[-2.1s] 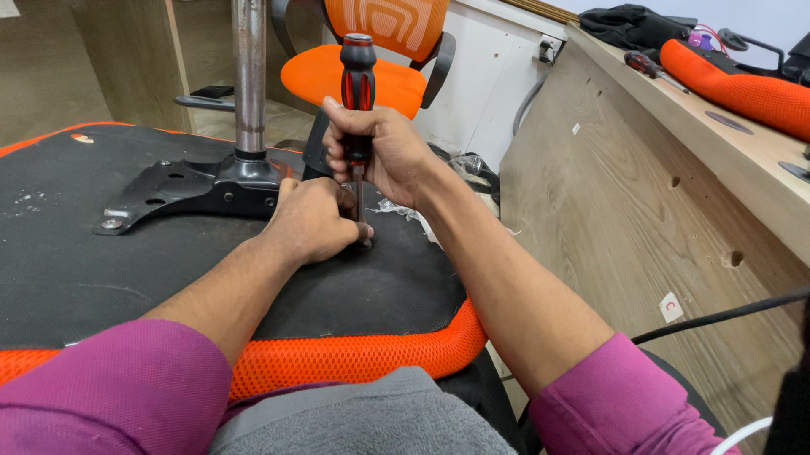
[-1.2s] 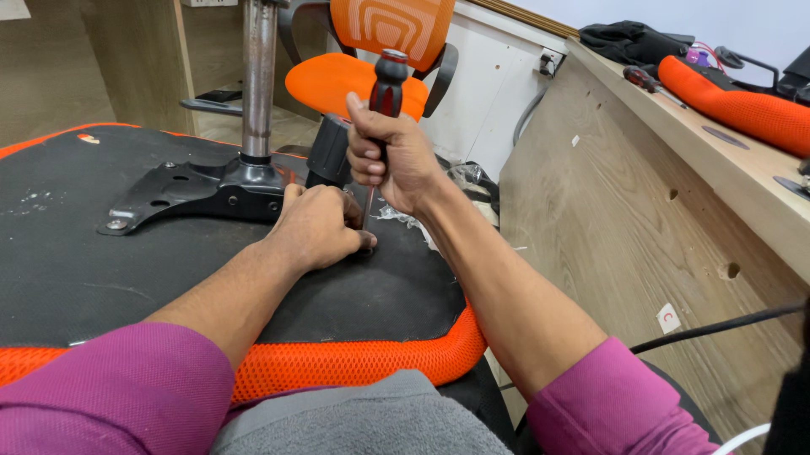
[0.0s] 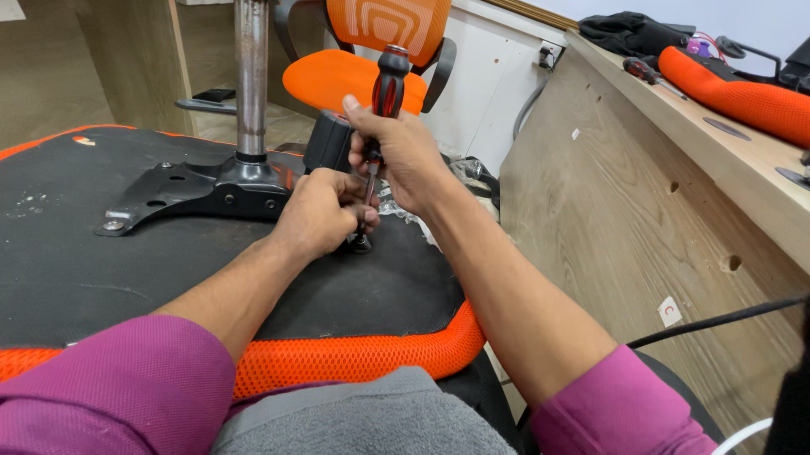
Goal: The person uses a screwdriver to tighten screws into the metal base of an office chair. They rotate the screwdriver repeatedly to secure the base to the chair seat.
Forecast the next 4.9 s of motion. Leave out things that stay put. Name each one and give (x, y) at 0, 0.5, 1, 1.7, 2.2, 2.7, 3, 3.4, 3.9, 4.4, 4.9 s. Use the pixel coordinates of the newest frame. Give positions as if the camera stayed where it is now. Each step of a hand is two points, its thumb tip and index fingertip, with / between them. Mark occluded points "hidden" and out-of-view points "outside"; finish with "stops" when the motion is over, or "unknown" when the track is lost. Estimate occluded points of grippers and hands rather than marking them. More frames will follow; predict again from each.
red and black screwdriver: (377, 136) (390, 140) (368, 171) (349, 142) (384, 150) (395, 149) (401, 134) (399, 142) (399, 144) stops
orange-edged chair seat with metal base: (229, 241) (229, 241) (227, 242) (230, 245) (251, 259) (250, 252) stops
small metal screw: (361, 243) (359, 241) (359, 239) (359, 239) (359, 239) (359, 239) (382, 263) stops
left hand: (370, 213)/(373, 209) (379, 218)/(372, 204) (290, 197)/(231, 131) (284, 185)/(243, 154) (287, 186)/(281, 132) (367, 197)/(361, 181) (377, 250)/(375, 246) (385, 264)/(372, 255) (381, 264)/(372, 254) (375, 256)/(363, 251) (381, 258)/(372, 252)
right hand: (353, 104)/(364, 131) (374, 78)/(387, 127) (345, 190)/(364, 164) (311, 173)/(345, 115) (345, 155)/(375, 134) (359, 133)/(371, 147) (376, 85)/(381, 104) (387, 103)/(385, 113) (377, 119)/(381, 120) (375, 131)/(388, 117) (370, 136)/(380, 123)

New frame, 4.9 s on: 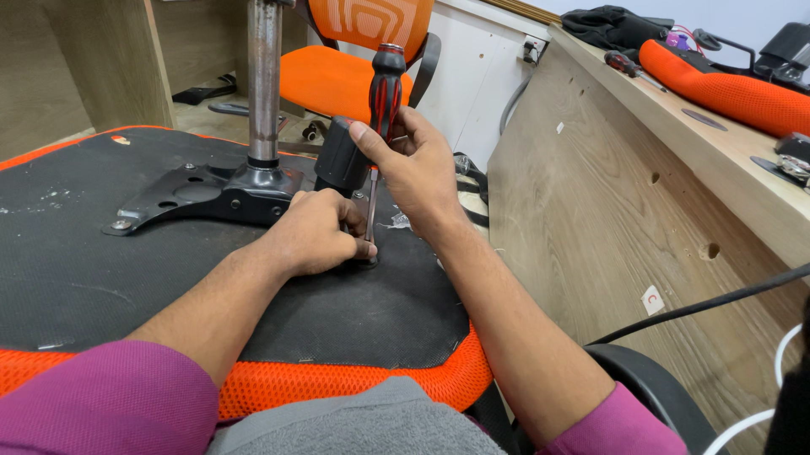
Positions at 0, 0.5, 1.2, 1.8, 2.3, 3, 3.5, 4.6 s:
left hand: (371, 254)/(361, 247) (373, 240)/(374, 232) (373, 240)/(365, 235) (378, 245)/(357, 241) (379, 243)/(359, 242) (380, 245)/(368, 239) (386, 246)/(358, 243) (376, 239)/(368, 233)
right hand: (355, 129)/(366, 116) (360, 148)/(363, 138) (363, 165)/(364, 148) (371, 185)/(364, 163) (364, 172)/(363, 154) (374, 164)/(373, 142) (379, 160)/(376, 139) (370, 158)/(370, 145)

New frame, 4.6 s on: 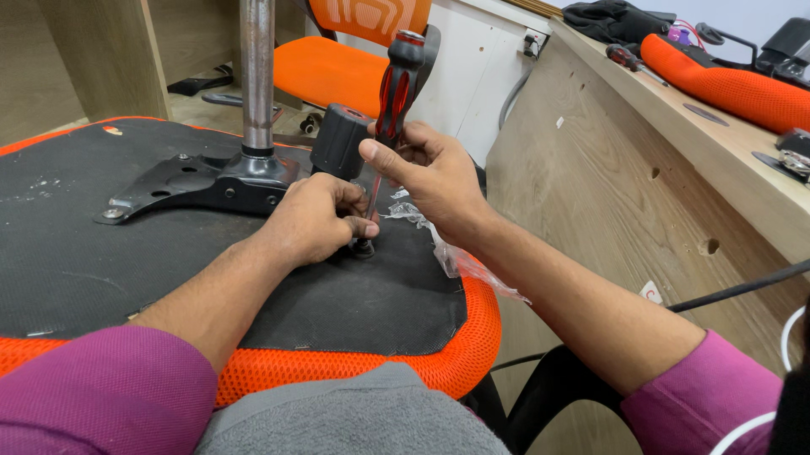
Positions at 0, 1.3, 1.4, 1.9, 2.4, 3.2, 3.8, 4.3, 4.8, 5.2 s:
left hand: (374, 232)/(366, 226) (378, 236)/(355, 230) (379, 236)/(355, 231) (377, 240)/(351, 233) (378, 240)/(352, 230) (378, 241)/(364, 230) stops
right hand: (369, 150)/(369, 137) (382, 149)/(377, 122) (376, 149)/(372, 134) (375, 153)/(372, 125) (365, 154)/(374, 142) (373, 151)/(375, 134) (371, 153)/(376, 140) stops

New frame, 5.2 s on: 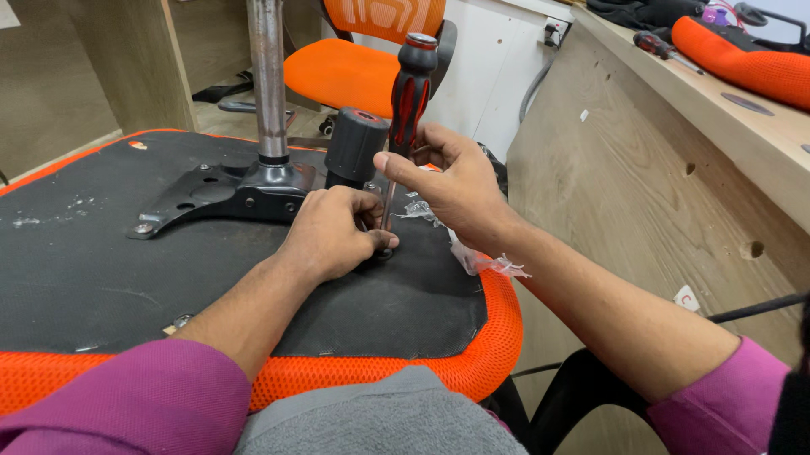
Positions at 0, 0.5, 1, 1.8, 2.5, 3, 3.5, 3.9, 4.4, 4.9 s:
left hand: (393, 245)/(375, 237) (394, 245)/(374, 239) (395, 245)/(375, 236) (388, 234)/(375, 227) (299, 266)/(309, 197) (213, 207)/(215, 148) (172, 197)/(176, 148) (180, 205)/(182, 164) (270, 197)/(275, 162) (383, 238)/(385, 230)

